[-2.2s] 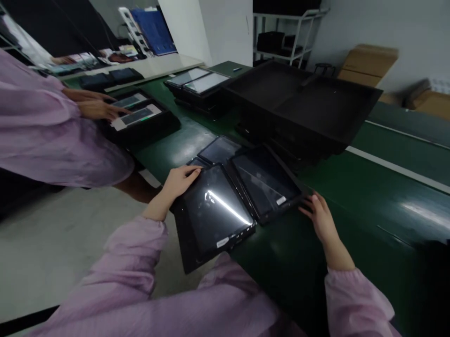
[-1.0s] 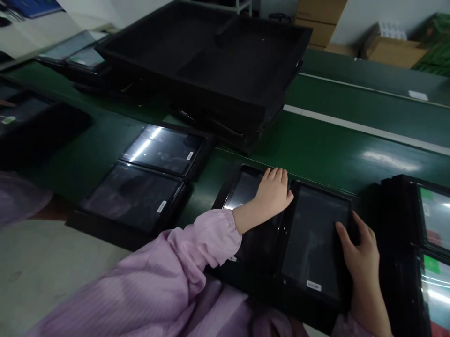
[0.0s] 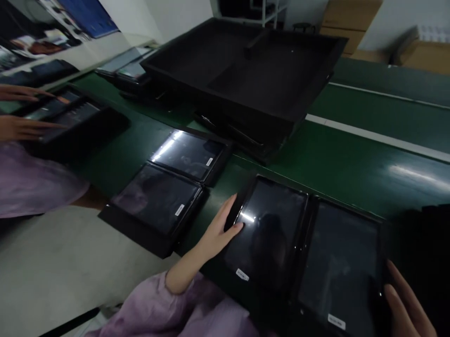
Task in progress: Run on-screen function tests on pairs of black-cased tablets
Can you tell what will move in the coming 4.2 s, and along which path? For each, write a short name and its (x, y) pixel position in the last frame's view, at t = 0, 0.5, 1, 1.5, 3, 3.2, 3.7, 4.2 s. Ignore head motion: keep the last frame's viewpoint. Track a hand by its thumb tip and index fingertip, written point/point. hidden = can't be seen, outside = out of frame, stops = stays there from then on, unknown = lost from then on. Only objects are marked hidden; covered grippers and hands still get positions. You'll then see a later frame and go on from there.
left hand: (240, 221)/(235, 195) (250, 209)/(248, 189) (258, 199)/(252, 181) (244, 217)/(244, 200) (241, 226)/(242, 204) (240, 228)/(242, 205) stops
right hand: (380, 279)/(381, 264) (377, 263)/(377, 248) (382, 277)/(371, 261) (377, 272)/(376, 252) (343, 296)/(334, 292) (338, 294)/(330, 294) (338, 290)/(331, 287) (336, 293)/(328, 289)

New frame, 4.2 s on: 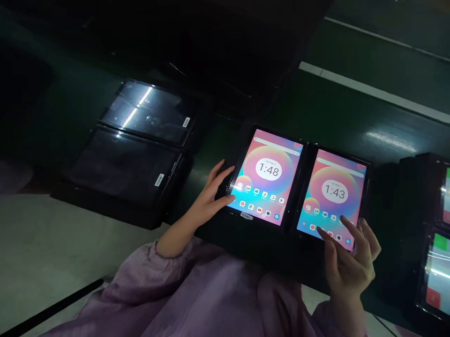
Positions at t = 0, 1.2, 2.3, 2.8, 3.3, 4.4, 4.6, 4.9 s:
left hand: (234, 194)/(233, 168) (237, 199)/(236, 169) (235, 198)/(235, 169) (232, 180)/(232, 161) (231, 170)/(229, 157) (229, 165)/(228, 154) (228, 165)/(227, 155) (233, 169)/(232, 156)
right hand: (325, 235)/(318, 233) (318, 230)/(311, 230) (346, 227)/(339, 225) (357, 200)/(349, 194) (366, 202)/(357, 196) (360, 202)/(352, 196) (363, 202)/(353, 196) (356, 200)/(349, 192)

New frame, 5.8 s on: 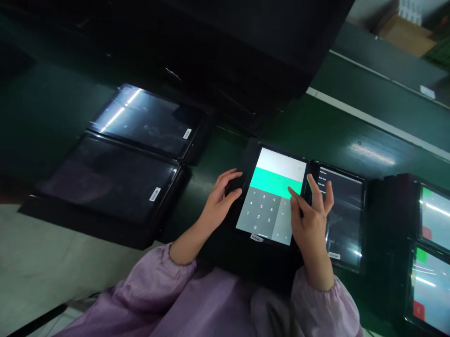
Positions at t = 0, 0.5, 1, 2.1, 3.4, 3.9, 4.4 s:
left hand: (240, 188)/(242, 176) (253, 191)/(250, 171) (248, 185)/(249, 171) (258, 163)/(255, 149) (249, 164)/(250, 151) (247, 165)/(249, 151) (253, 162)/(250, 148)
right hand: (295, 200)/(288, 191) (284, 205)/(275, 196) (298, 197)/(290, 190) unknown

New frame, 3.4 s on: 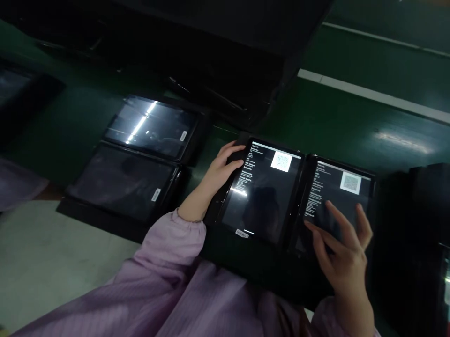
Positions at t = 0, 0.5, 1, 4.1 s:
black tray holding two tablets: (137, 154) (137, 154) (137, 154) (125, 182)
right hand: (316, 231)/(307, 225) (346, 226)/(334, 222) (347, 195)/(338, 184) (124, 236)/(153, 214)

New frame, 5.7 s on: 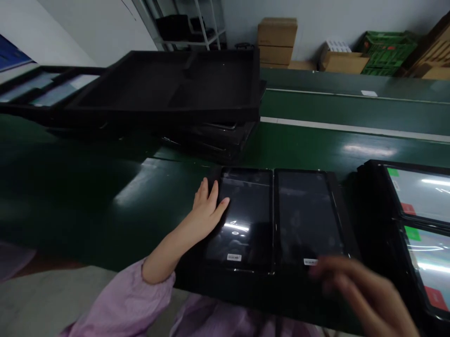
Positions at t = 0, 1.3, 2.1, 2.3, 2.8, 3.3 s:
left hand: (228, 197)/(216, 182) (256, 179)/(256, 174) (199, 206)/(209, 196) (211, 203)/(218, 190) (223, 205)/(220, 185) unknown
right hand: (327, 277)/(307, 269) (319, 197)/(325, 184) unknown

